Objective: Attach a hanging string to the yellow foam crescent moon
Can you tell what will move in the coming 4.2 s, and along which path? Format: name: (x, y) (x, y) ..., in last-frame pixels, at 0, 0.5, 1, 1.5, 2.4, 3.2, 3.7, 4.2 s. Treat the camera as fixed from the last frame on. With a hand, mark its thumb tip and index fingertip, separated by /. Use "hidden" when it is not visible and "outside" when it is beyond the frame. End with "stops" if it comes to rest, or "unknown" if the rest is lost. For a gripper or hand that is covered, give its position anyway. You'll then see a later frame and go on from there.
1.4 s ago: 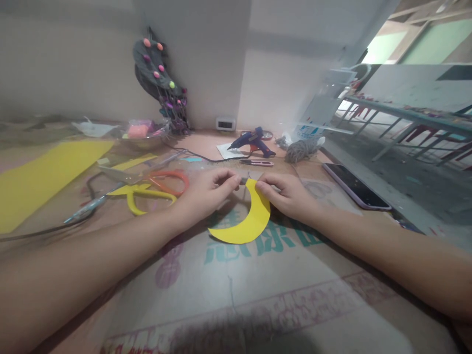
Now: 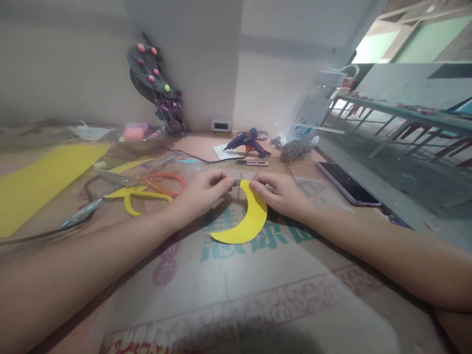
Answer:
small thread snips: (254, 163) (254, 163) (254, 163) (251, 168) (248, 182) (247, 184) (247, 185) (248, 181)
right hand: (250, 183)/(255, 195) (249, 185)/(253, 195) (252, 181)/(254, 191) (255, 176)/(251, 170) (254, 184)/(239, 169) (252, 185)/(244, 181) stops

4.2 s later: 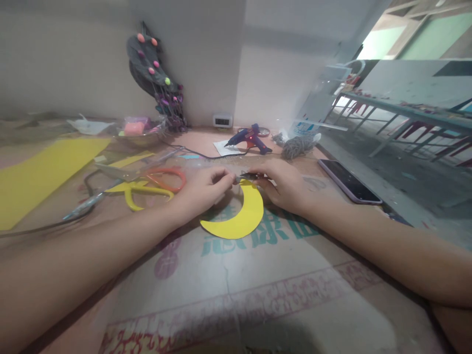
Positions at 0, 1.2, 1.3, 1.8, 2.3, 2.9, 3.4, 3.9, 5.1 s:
yellow foam crescent moon: (249, 217) (249, 214) (250, 214) (253, 204) (257, 167) (264, 153) (269, 167) (269, 176) (261, 154)
gray yarn string: (237, 180) (237, 177) (238, 178) (236, 169) (237, 178) (235, 175) (240, 187) (242, 192) (230, 177)
small thread snips: (250, 177) (258, 159) (264, 156) (268, 167) stops
blue hot glue gun: (249, 138) (249, 138) (249, 138) (249, 138) (249, 138) (249, 138) (249, 132) (251, 124) (280, 172)
left hand: (236, 176)/(234, 189) (235, 174)/(233, 188) (236, 175)/(234, 188) (233, 168)/(233, 178) (232, 165)/(231, 181) (235, 171)/(231, 186) (237, 183)/(231, 202) (242, 185)/(238, 201) (230, 168)/(230, 177)
right hand: (255, 178)/(246, 175) (262, 168)/(257, 155) (266, 162)/(261, 148) (260, 181)/(256, 175) (263, 182)/(262, 185) (264, 167)/(269, 163) (258, 147)/(259, 138) (248, 140)/(252, 140) (272, 180)/(268, 184)

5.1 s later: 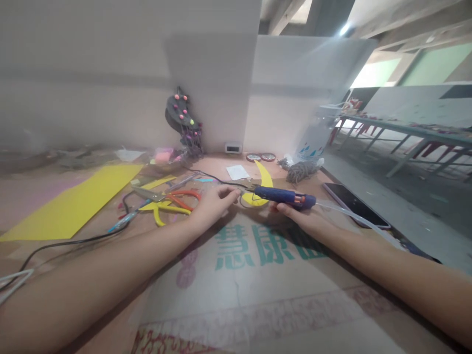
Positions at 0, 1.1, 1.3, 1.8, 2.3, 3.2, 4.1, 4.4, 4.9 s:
blue hot glue gun: (282, 197) (275, 203) stops
right hand: (276, 203)/(273, 206) (268, 210)/(265, 203) (268, 211)/(266, 203) (268, 210)/(268, 203) (267, 209)/(265, 202) (269, 207)/(262, 196) unknown

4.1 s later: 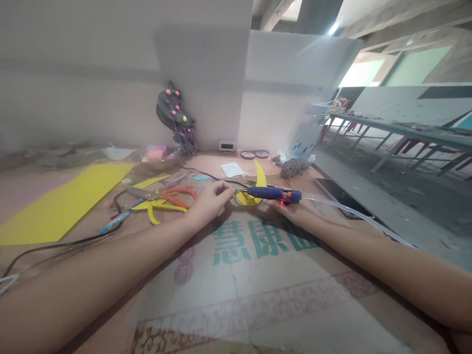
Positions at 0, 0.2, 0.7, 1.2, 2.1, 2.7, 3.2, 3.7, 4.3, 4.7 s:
yellow foam crescent moon: (261, 181) (261, 181) (258, 182) (254, 182) (256, 195) (264, 198) (265, 198) (265, 196) (265, 198) (265, 192)
blue hot glue gun: (275, 193) (275, 194) (272, 196) (272, 194) (273, 189) (277, 167) (254, 150) (247, 158) (249, 160) (245, 160)

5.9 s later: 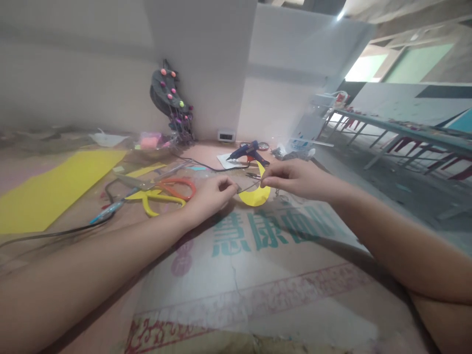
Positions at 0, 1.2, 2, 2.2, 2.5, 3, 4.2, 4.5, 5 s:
yellow foam crescent moon: (262, 193) (272, 206) (283, 202) (283, 203) (281, 200) stops
gray yarn string: (249, 187) (245, 196) (245, 193) (244, 193) (245, 192) (241, 188) (242, 189) stops
right hand: (261, 181)/(263, 187) (267, 168)/(267, 172) (258, 172)/(249, 167) (255, 181)/(246, 177) (250, 188)/(251, 191) (251, 190)/(242, 182) (248, 191)/(243, 185) (246, 192)/(250, 192) (248, 188)/(249, 190)

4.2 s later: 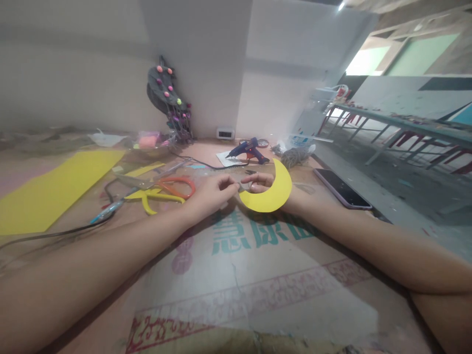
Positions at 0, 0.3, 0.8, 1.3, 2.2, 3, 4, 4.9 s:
yellow foam crescent moon: (280, 194) (279, 194) (280, 194) (266, 168) (274, 164) (272, 164) (275, 178) (278, 188)
gray yarn string: (242, 187) (243, 189) (243, 190) (232, 177) (244, 184) (245, 180) (244, 184) (247, 191)
left hand: (239, 186)/(236, 192) (239, 187)/(236, 193) (239, 189)/(237, 194) (231, 174)/(229, 181) (243, 187)/(244, 178) (243, 182)/(243, 187) (243, 183)/(238, 193) (248, 189)/(243, 200)
right hand: (247, 188)/(243, 183) (245, 190)/(249, 190) (248, 185)/(249, 187) (256, 188)/(251, 172) (253, 182)/(258, 194) (251, 185)/(258, 198) (249, 193)/(243, 172) (247, 185)/(247, 189)

